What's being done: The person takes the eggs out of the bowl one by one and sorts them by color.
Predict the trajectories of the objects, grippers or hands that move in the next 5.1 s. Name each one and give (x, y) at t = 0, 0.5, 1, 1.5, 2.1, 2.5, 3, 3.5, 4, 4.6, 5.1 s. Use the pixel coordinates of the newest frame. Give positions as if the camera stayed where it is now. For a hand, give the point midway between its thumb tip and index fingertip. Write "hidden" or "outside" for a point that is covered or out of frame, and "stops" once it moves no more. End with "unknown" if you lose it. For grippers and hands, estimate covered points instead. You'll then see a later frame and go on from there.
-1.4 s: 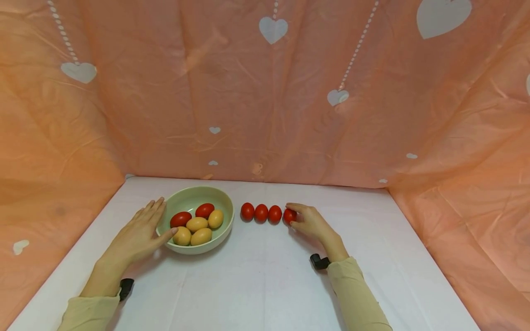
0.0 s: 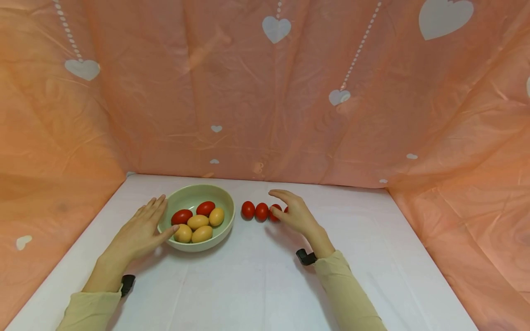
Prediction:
red egg: (205, 209) (205, 209) (205, 209) (205, 209) (201, 209) (201, 209) (200, 210) (199, 206) (198, 200) (213, 197) (240, 196)
right hand: (266, 201) (238, 197) (213, 201) (201, 204) (194, 209) (193, 209) (193, 211) (190, 207) (191, 200) (208, 199) (236, 198)

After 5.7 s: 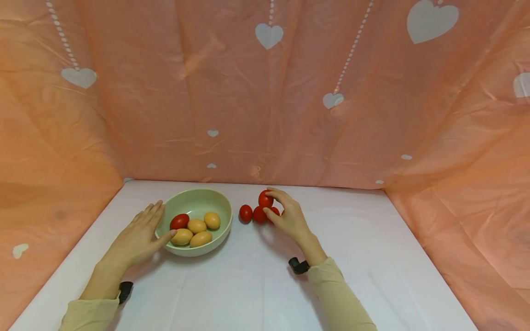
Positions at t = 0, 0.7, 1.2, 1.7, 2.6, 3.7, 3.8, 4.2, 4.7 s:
red egg: (266, 200) (291, 202) (302, 207) (303, 214) stops
right hand: (262, 201) (288, 203) (299, 207) (299, 212) (297, 209) (237, 203) (230, 205) (204, 211) (188, 216)

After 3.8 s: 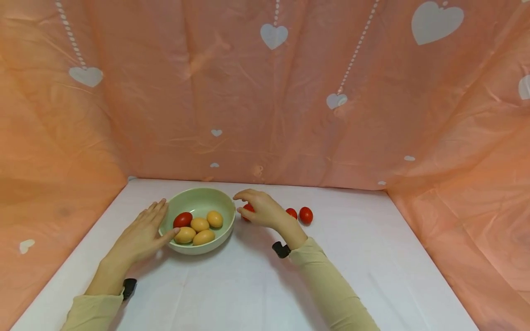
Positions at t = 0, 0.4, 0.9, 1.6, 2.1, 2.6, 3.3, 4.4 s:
red egg: (182, 220) (182, 220) (182, 220) (181, 220) (182, 221) (183, 221) (187, 216) (218, 209)
right hand: (233, 204) (207, 209) (191, 214) (178, 219) (177, 221) (176, 223) (180, 216) (213, 210)

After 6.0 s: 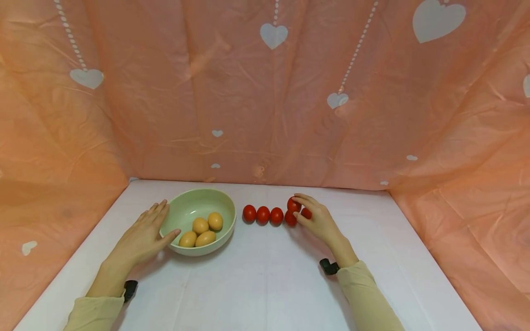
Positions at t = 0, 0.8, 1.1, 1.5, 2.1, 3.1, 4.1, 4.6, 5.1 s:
red egg: (294, 205) (319, 207) (321, 210) (320, 214) (320, 216) hidden (321, 216) stops
right hand: (291, 206) (316, 207) (318, 210) (317, 215) (317, 215) (293, 203) (230, 207) (209, 220) (207, 223)

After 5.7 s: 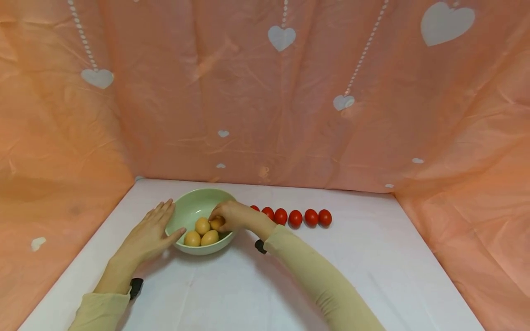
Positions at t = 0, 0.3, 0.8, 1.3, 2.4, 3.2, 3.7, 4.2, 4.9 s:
yellow egg: (217, 222) (216, 222) (219, 216) (238, 213) (261, 236) (264, 241) (266, 240) (266, 241) (247, 245)
right hand: (211, 225) (211, 222) (213, 216) (231, 215) (256, 236) (257, 245) (257, 245) (258, 244) (249, 230)

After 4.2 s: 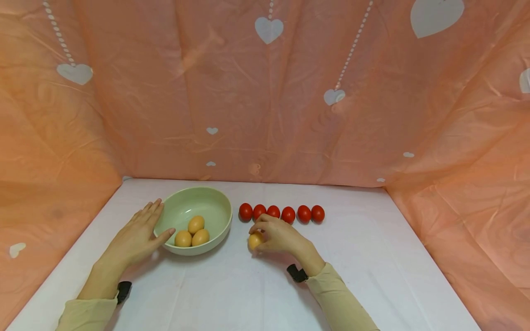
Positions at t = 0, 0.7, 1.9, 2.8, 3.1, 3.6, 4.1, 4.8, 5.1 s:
yellow egg: (255, 242) (230, 249) stops
yellow egg: (200, 238) (200, 238) (199, 239) (198, 237) (199, 234) (207, 226) (226, 218) (246, 230) (246, 236)
right hand: (250, 243) (240, 229) (193, 238) (190, 237) (191, 234) (200, 226) (220, 218) (241, 230) (241, 236)

